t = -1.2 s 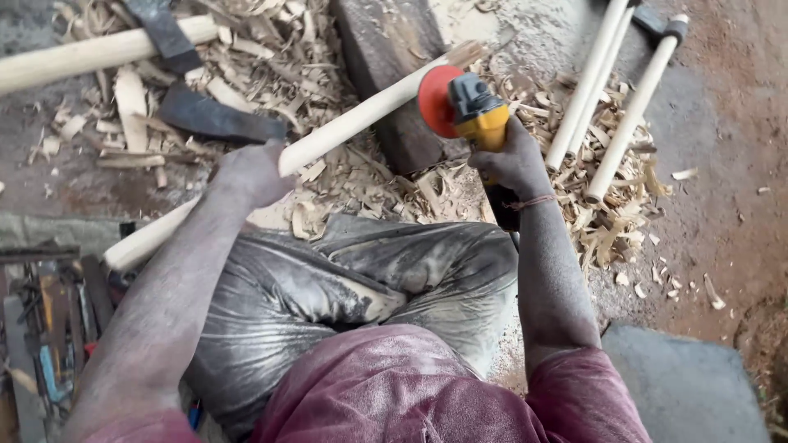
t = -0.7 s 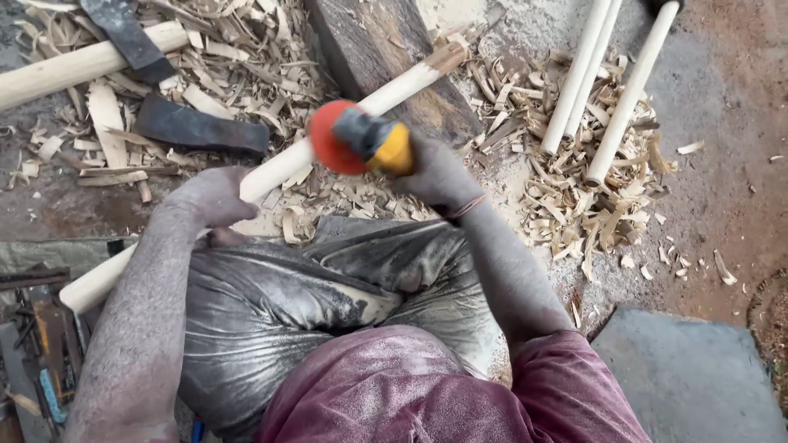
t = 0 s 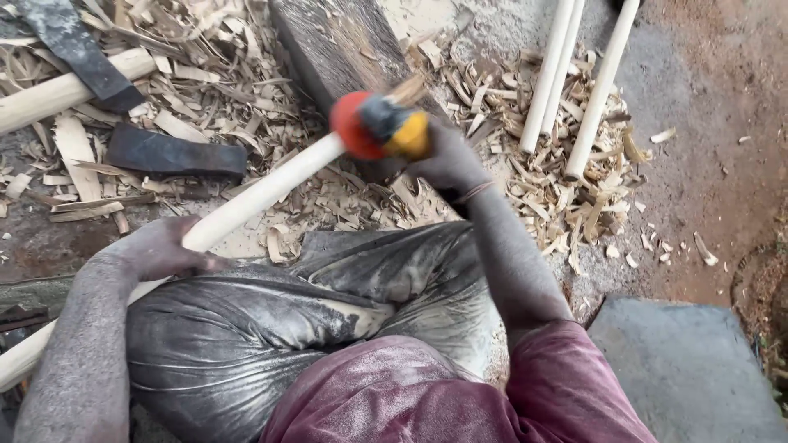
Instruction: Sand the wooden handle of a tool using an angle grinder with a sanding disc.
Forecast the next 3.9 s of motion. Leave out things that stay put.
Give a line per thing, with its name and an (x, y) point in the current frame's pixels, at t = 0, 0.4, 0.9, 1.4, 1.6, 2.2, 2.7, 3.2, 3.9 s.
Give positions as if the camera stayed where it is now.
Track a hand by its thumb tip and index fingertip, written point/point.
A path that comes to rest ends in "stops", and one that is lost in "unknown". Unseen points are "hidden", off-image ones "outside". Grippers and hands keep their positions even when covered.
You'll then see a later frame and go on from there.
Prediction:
long pale wooden handle: (207, 231) (208, 226) (208, 214) (205, 216) (206, 220) (200, 220) (200, 220) (201, 224) (202, 212)
yellow angle grinder with red sanding disc: (396, 130) (372, 154) (389, 123) (354, 146) (303, 186) (305, 180) (315, 175) (370, 130) (327, 156)
left hand: (223, 269)/(208, 233) (228, 264)/(205, 225) (218, 258)/(196, 228) (211, 254)/(202, 231) (211, 262)/(194, 230) (216, 258)/(201, 234) (223, 252)/(201, 226) (219, 256)/(204, 233) (189, 272)/(179, 234)
right hand: (407, 168)/(418, 129) (397, 191)/(401, 147) (397, 159)/(404, 121) (370, 188)/(373, 139) (339, 220)/(330, 175) (337, 223)/(336, 170) (340, 208)/(336, 163) (384, 168)/(386, 127) (343, 199)/(334, 147)

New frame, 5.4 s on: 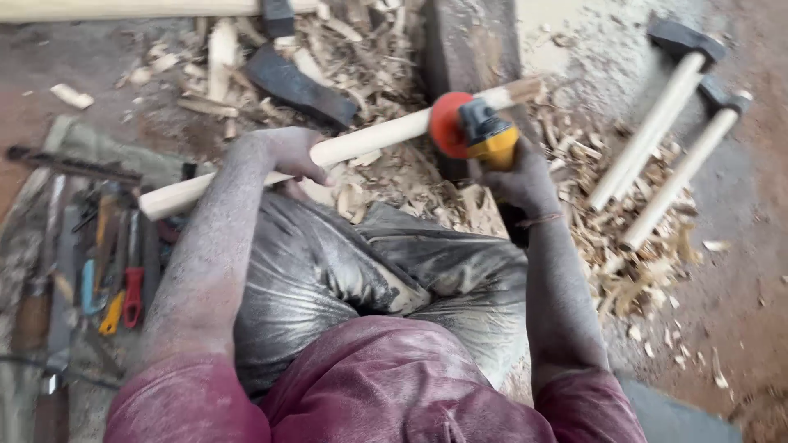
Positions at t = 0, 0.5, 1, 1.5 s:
long pale wooden handle: (342, 148) (322, 160) (358, 143) (374, 132)
yellow angle grinder with red sanding disc: (490, 138) (538, 149) (535, 150) (410, 161)
left hand: (327, 185)/(321, 163) (335, 174)/(310, 162) (331, 181)/(320, 171) (312, 186)/(309, 176)
right hand: (479, 174)/(493, 138) (524, 191)/(549, 161) (525, 189)/(543, 153) (429, 203)/(439, 164)

